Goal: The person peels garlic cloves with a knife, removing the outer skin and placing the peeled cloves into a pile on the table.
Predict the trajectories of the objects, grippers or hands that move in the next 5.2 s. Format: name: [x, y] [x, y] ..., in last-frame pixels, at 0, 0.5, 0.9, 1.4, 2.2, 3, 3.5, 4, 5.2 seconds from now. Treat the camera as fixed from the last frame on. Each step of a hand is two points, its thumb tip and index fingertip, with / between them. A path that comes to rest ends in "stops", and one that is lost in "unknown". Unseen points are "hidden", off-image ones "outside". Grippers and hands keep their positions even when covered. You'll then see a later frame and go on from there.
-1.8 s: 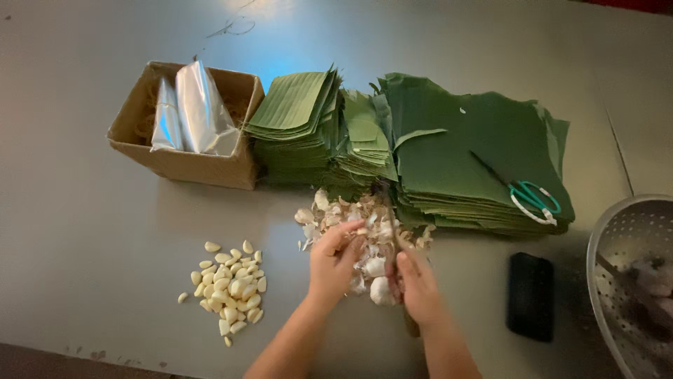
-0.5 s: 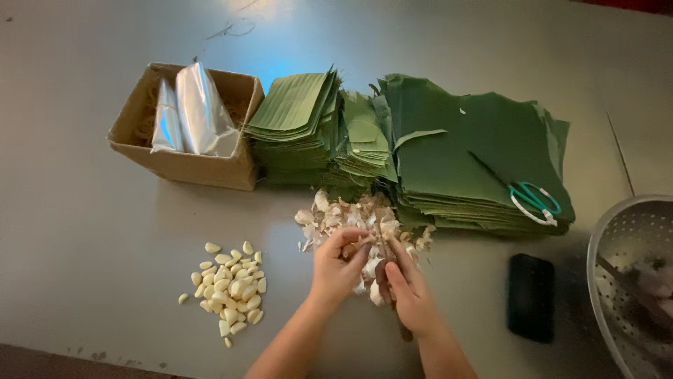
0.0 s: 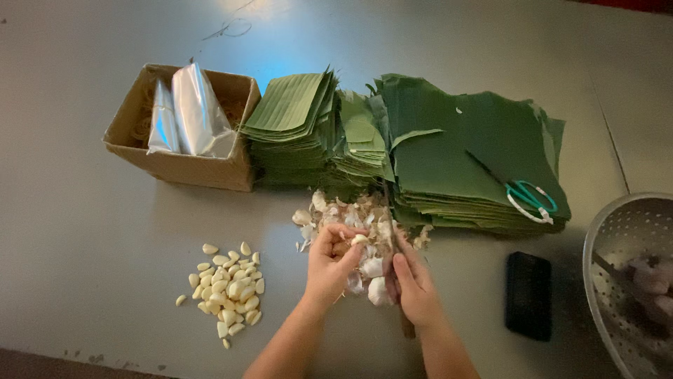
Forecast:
long dark knife: [396, 256] [380, 267] [384, 260] [394, 251] [387, 261] [403, 252] [390, 257] [388, 255] [383, 264]
left hand: [358, 246]/[351, 237] [368, 248]/[363, 240] [364, 251]/[361, 244] [355, 236]/[357, 230] [357, 238]/[360, 241] [348, 231]/[362, 224] [267, 271]/[260, 267] [232, 293]/[225, 277] [370, 249]/[366, 234]
right hand: [398, 255]/[388, 236] [385, 266]/[372, 242] [395, 264]/[383, 286] [402, 253]/[385, 264] [396, 259]/[379, 277] [412, 258]/[396, 238] [394, 255]/[389, 229] [394, 256]/[383, 235] [389, 264]/[377, 234]

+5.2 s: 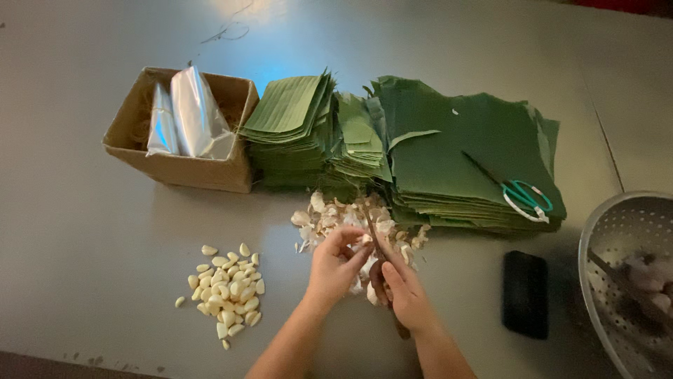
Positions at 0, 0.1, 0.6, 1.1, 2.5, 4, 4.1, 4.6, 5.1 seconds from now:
long dark knife: [382, 263] [380, 263] [376, 258] [399, 252] [395, 252] [385, 262] stops
left hand: [368, 248]/[364, 234] [368, 249]/[364, 238] [368, 251]/[363, 240] [355, 244]/[356, 230] [363, 246]/[363, 227] [367, 249]/[367, 233] [367, 247]/[366, 234] [353, 240]/[355, 225] [361, 244]/[363, 239]
right hand: [387, 263]/[375, 233] [386, 264]/[376, 234] [381, 265]/[372, 236] [407, 254]/[394, 236] [405, 249]/[392, 266] [387, 262]/[379, 239] [392, 258]/[390, 233] [392, 261]/[382, 235] [396, 263]/[378, 240]

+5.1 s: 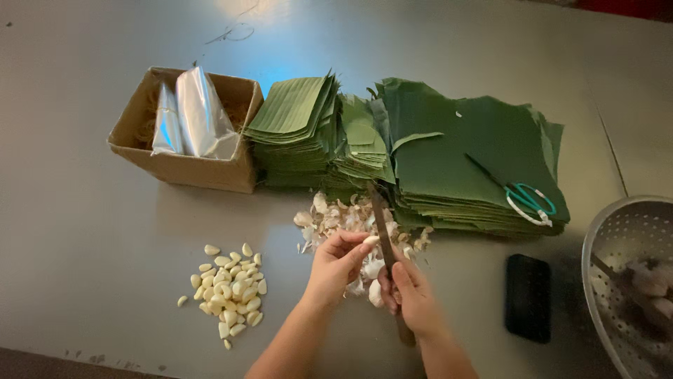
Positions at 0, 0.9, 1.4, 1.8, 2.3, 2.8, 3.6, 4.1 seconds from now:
pale garlic clove: [371, 240] [354, 232] [356, 235] [364, 246] [364, 243] [367, 241] stops
left hand: [364, 245]/[366, 239] [347, 233]/[355, 224] [353, 239]/[360, 223] [363, 248]/[363, 240] [364, 247]/[364, 240] [357, 245]/[366, 234] [366, 248]/[368, 235] [365, 249]/[369, 235]
right hand: [399, 264]/[381, 241] [393, 255]/[389, 231] [390, 269]/[381, 242] [387, 266]/[382, 236] [388, 272]/[379, 243] [399, 262]/[389, 236] [386, 270]/[378, 239] [387, 272]/[381, 238]

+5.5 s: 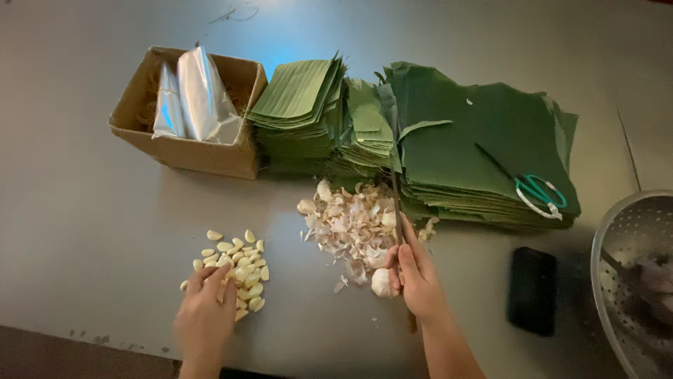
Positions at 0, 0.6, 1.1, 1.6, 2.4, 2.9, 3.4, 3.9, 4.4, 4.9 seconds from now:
long dark knife: [402, 242] [405, 242] [413, 242] [408, 243] [388, 255] [388, 255] [393, 255] [397, 248] [391, 256] [392, 250]
plump garlic clove: hidden hidden hidden [349, 234] [367, 231] [374, 236] [376, 237] [361, 222] [374, 230] [373, 238]
left hand: [232, 282]/[226, 266] [232, 264]/[230, 253] [379, 344]/[384, 336] [349, 246]/[348, 223] [369, 233]/[373, 223] [378, 241]/[377, 229] [378, 245]/[375, 229] [357, 230]/[362, 210] [371, 237]/[369, 225] [370, 240]/[373, 229]
right hand: [405, 246]/[402, 218] [413, 243]/[403, 215] [420, 244]/[413, 215] [402, 252]/[406, 223] [394, 266]/[381, 229] [393, 263]/[386, 228] [397, 262]/[384, 232] [400, 249]/[397, 225] [396, 260]/[394, 225] [400, 256]/[384, 229]

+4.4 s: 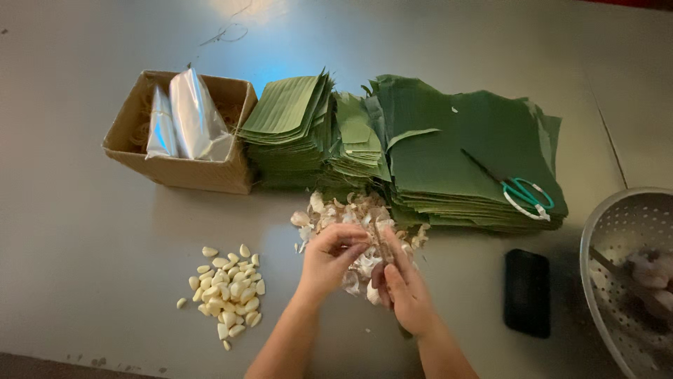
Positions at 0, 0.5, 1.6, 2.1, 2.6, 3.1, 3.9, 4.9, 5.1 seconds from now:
long dark knife: [385, 263] [386, 258] [386, 261] [393, 255] [381, 260] [389, 257] [391, 255] [390, 254] [404, 250]
plump garlic clove: [367, 239] [367, 246] [373, 241] [361, 234] [363, 239] [355, 231] [370, 240] [291, 246] hidden
left hand: [364, 246]/[363, 234] [363, 248]/[367, 237] [373, 249]/[373, 231] [362, 246]/[357, 224] [368, 245]/[369, 229] [357, 242]/[349, 228] [366, 245]/[370, 231] [287, 256]/[286, 240] [244, 284]/[245, 270]
right hand: [390, 267]/[387, 233] [394, 263]/[377, 238] [389, 261]/[381, 237] [398, 256]/[387, 234] [380, 264]/[379, 234] [394, 255]/[386, 232] [405, 257]/[380, 262] [388, 249]/[389, 221] [398, 247]/[396, 222]

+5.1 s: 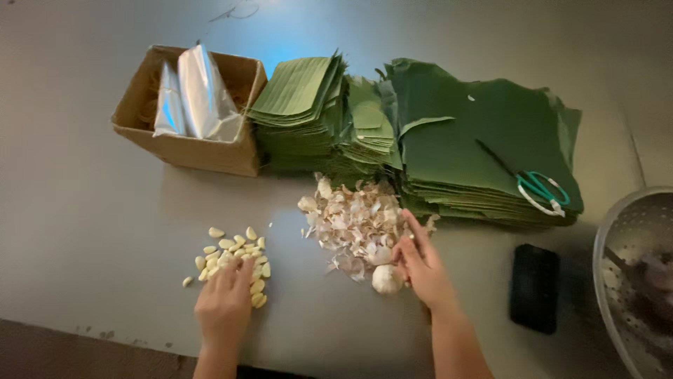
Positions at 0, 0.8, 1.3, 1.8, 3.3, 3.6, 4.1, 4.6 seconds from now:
long dark knife: [410, 242] [414, 238] [419, 241] [425, 248] [389, 246] [411, 254] [428, 242] [414, 247]
partial garlic bulb: [380, 256] [380, 256] [380, 256] [399, 243] [377, 231] [389, 239] [398, 245] [389, 237]
left hand: [247, 270]/[249, 257] [262, 242]/[257, 226] [350, 281]/[372, 263] [389, 255]/[386, 226] [367, 230]/[373, 221] [378, 244]/[378, 227] [364, 234]/[371, 229] [387, 247]/[388, 231]
right hand: [404, 240]/[403, 214] [418, 235]/[412, 215] [424, 233]/[416, 210] [425, 231]/[419, 209] [391, 256]/[389, 226] [389, 256]/[402, 222] [410, 244]/[397, 237] [399, 244]/[396, 237]

